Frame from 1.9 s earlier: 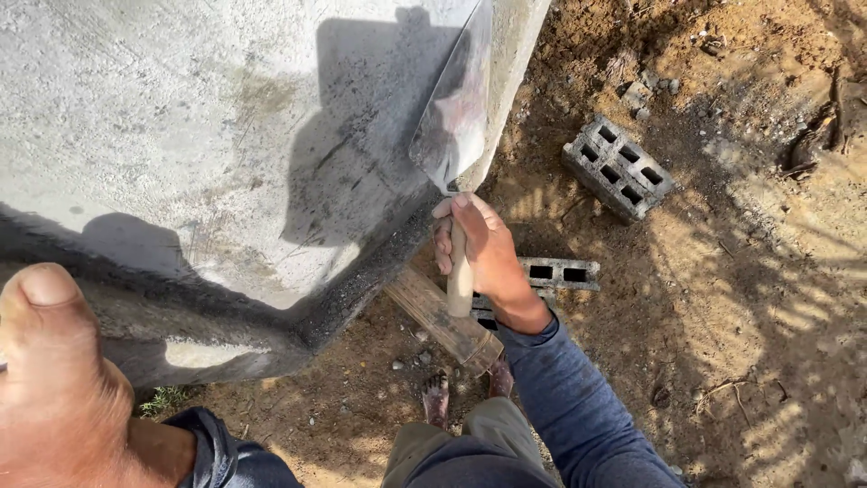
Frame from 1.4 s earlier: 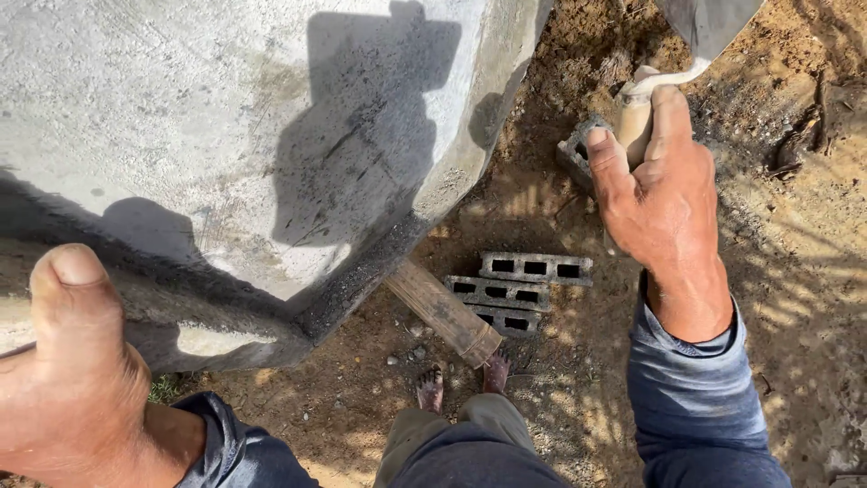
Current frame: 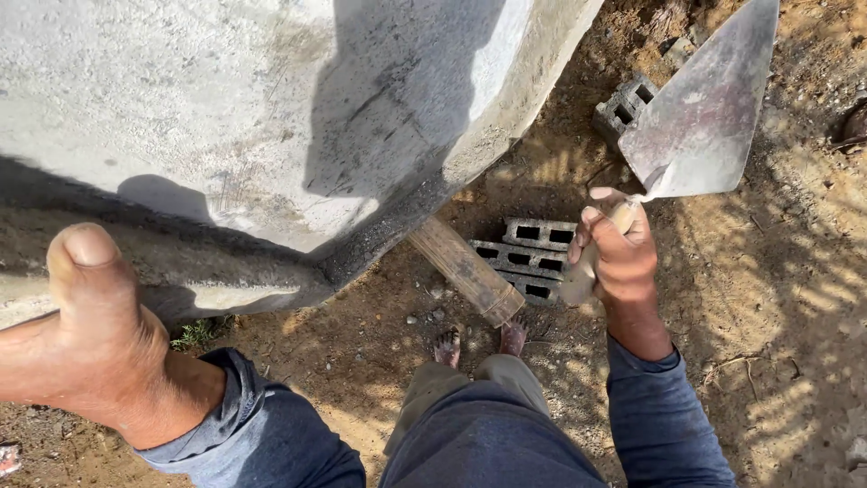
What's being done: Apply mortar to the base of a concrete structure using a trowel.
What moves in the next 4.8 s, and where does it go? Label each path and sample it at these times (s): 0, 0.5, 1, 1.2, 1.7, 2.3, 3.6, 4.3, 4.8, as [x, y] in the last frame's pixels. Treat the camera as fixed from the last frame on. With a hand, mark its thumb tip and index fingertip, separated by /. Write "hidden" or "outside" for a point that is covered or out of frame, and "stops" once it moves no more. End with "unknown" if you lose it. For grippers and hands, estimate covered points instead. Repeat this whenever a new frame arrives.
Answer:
pointed steel trowel with wooden handle: [691, 136] [561, 193] [475, 231] [441, 245] [415, 249] [399, 239] [404, 256] [388, 225] [391, 220]
left hand: [81, 241]/[93, 295] [91, 346]/outside [135, 302]/outside [127, 272]/outside [133, 225]/outside [84, 203]/outside [68, 202]/outside [51, 199]/outside [39, 217]/outside
right hand: [594, 214]/[594, 196] [549, 267]/[566, 261] [489, 300]/[496, 287] [454, 303]/[470, 287] [440, 315]/[447, 297] [445, 306]/[451, 284] [438, 347]/[444, 322] [446, 253]/[433, 220] [451, 239]/[442, 216]

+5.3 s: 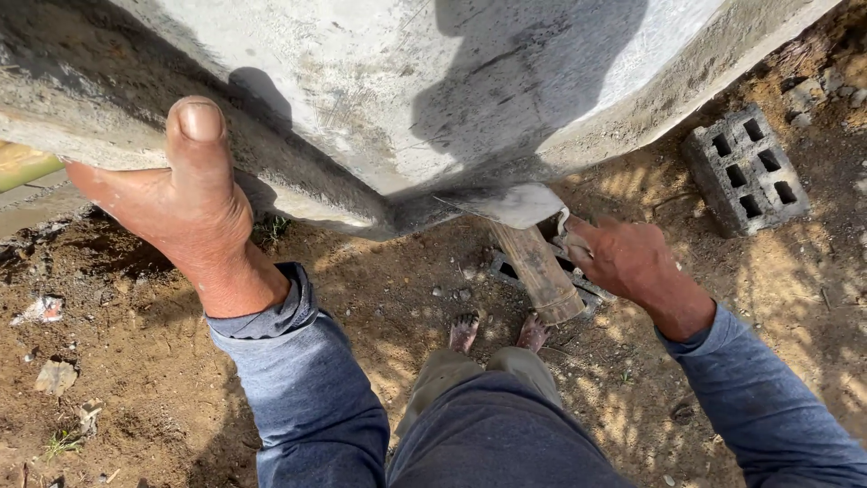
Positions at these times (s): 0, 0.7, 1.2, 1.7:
pointed steel trowel with wooden handle: [522, 206] [673, 207] [527, 259] [544, 266]
left hand: [184, 101]/[69, 56] [197, 119]/[81, 98] [239, 139]/[87, 128] [224, 101]/[184, 129]
right hand: [577, 235]/[571, 213] [665, 278]/[674, 268] [559, 329]/[566, 304] [551, 348]/[556, 329]

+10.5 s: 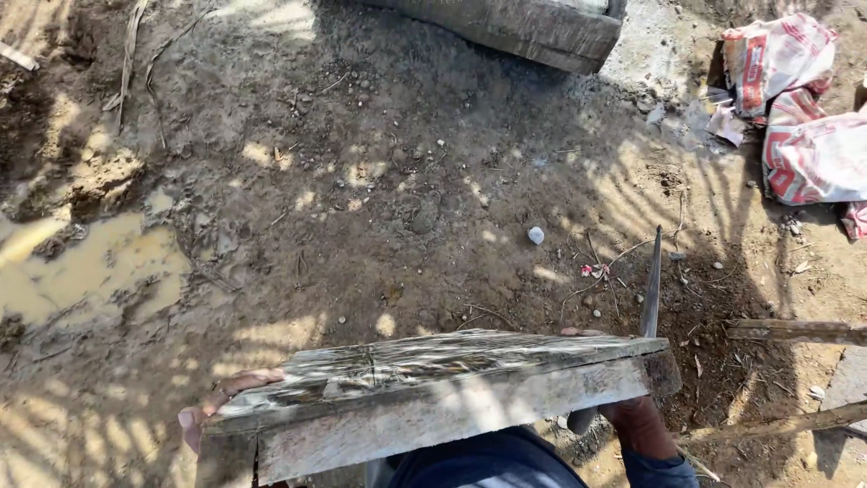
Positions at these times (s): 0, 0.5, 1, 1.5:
pointed steel trowel with wooden handle: [652, 305] [629, 289] [606, 249] [731, 332]
cement-stained wooden mortar board: [440, 393] [442, 373] [407, 367] [512, 396]
right hand: [618, 376]/[586, 333] [601, 341]/[570, 319] [578, 315]/[548, 280] [692, 395]/[647, 369]

